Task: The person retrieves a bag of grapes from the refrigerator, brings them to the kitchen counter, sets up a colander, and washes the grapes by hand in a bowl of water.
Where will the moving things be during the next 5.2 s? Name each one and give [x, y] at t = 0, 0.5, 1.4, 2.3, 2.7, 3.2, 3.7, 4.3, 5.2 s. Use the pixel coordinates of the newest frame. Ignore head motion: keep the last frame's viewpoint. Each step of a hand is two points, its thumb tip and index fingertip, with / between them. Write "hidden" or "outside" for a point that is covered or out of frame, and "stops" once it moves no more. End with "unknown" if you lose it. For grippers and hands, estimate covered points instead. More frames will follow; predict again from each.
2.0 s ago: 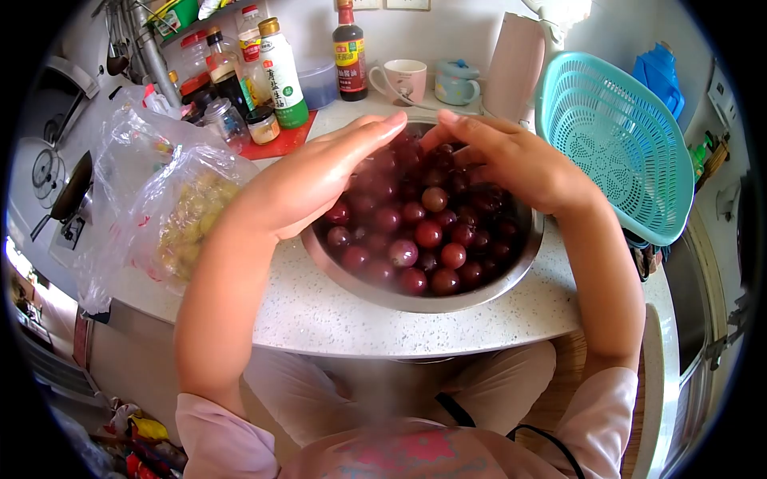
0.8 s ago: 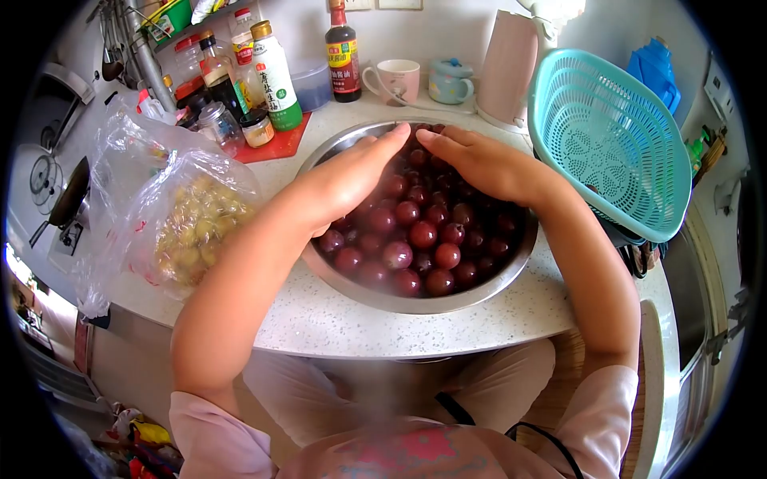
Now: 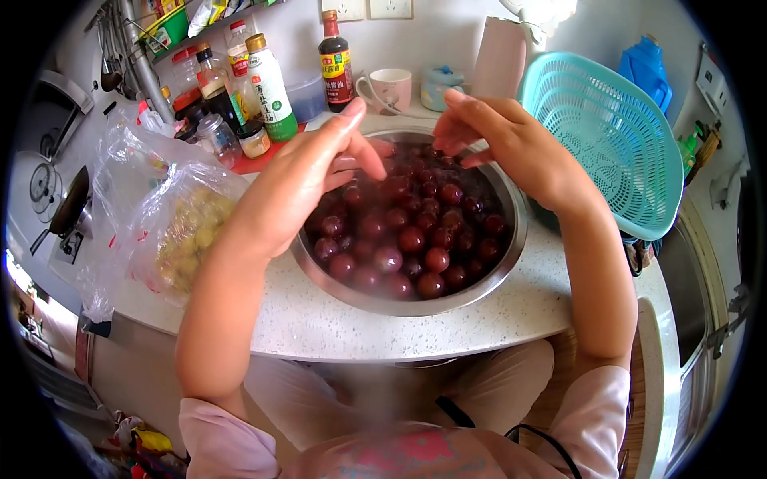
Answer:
dark red grapes: [407, 225] [406, 227] [407, 227] [405, 229] [410, 226] [401, 229] [431, 228] [415, 231] [423, 223]
left hand: [351, 111]/[383, 153] [365, 154]/[371, 167] [361, 128]/[391, 142] [410, 170]/[370, 185] [397, 127]/[399, 130] [355, 119]/[370, 146] [388, 171]/[362, 194] [387, 192]/[350, 171] [413, 233]/[376, 162]
right hand: [455, 93]/[447, 137] [429, 167]/[451, 172] [437, 112]/[407, 166] [410, 158]/[404, 154] [412, 115]/[394, 148] [442, 97]/[442, 155] [441, 135]/[449, 154] [443, 157]/[466, 162] [418, 136]/[400, 159]

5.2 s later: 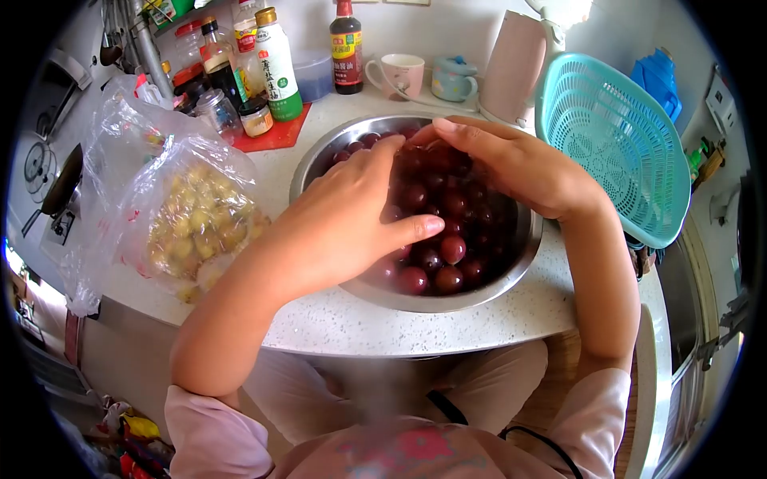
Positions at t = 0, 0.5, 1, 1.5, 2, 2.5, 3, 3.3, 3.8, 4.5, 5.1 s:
dark red grapes: [441, 213] [422, 217] [422, 223] [425, 218] [420, 216] [420, 221] [426, 217] [422, 215] [423, 223] [429, 217] [419, 215]
left hand: [431, 223]/[393, 146] [401, 129]/[356, 122] [426, 143]/[374, 136] [410, 115]/[419, 130] [411, 107]/[392, 116] [433, 130]/[404, 144] [399, 109]/[415, 143] [379, 96]/[389, 126] [433, 144]/[395, 155] [433, 123]/[432, 136] [386, 113]/[373, 121]
right hand: [445, 121]/[419, 144] [449, 139]/[453, 142] [436, 153]/[434, 165] [455, 110]/[432, 142] [446, 133]/[455, 153] [436, 124]/[430, 142] [459, 90]/[431, 134] [476, 83]/[452, 120] [435, 140]/[435, 148] [456, 97]/[429, 132] [454, 134]/[474, 152]

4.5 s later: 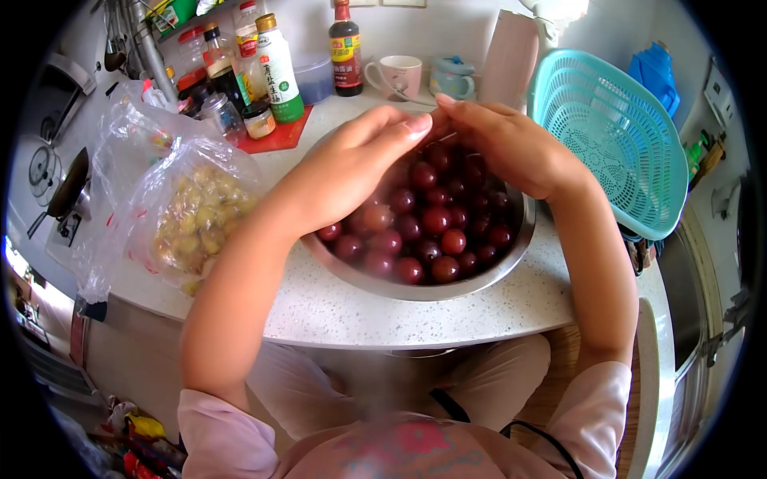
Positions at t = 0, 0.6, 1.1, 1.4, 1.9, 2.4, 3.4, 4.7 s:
left hand: [422, 120]/[424, 134] [379, 113]/[369, 121] [413, 123]/[398, 135] [417, 114]/[406, 130] [393, 98]/[406, 130] [393, 112]/[383, 133] [390, 93]/[406, 114] [392, 175]/[395, 142]
right hand: [445, 95]/[422, 130] [446, 131]/[468, 149] [418, 139]/[426, 146] [417, 131]/[408, 147] [445, 95]/[428, 145] [435, 118]/[445, 147] [441, 98]/[430, 150] [450, 153]/[439, 140]

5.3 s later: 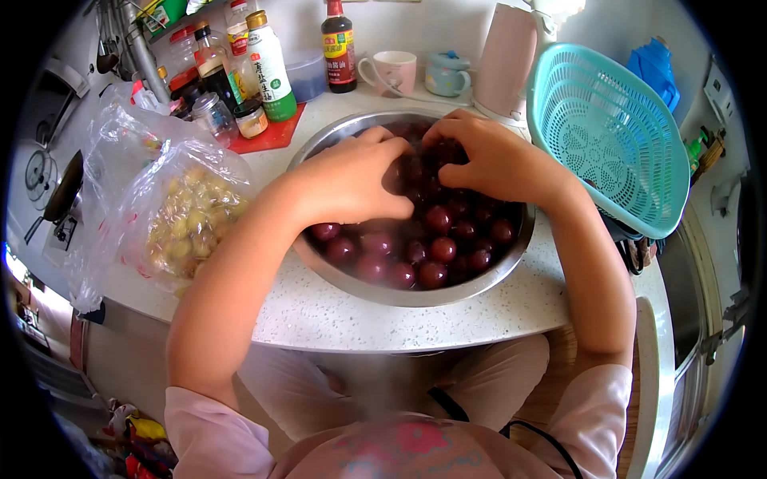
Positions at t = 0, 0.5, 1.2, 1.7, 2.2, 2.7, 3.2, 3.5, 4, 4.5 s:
left hand: [396, 204]/[403, 155] [387, 155]/[388, 148] [342, 166]/[353, 162] [385, 148]/[359, 160] [382, 132]/[358, 148] [373, 127]/[356, 140] [369, 125]/[360, 144] [373, 121]/[357, 152] [382, 134]/[361, 149] [371, 122]/[359, 133]
right hand: [448, 175]/[435, 143] [435, 136]/[437, 130] [432, 154]/[430, 141] [424, 164]/[429, 165] [416, 163]/[420, 171] [415, 160]/[416, 153] [415, 173]/[414, 169] [415, 173]/[415, 169] [416, 175]/[406, 168] [410, 138]/[393, 143]

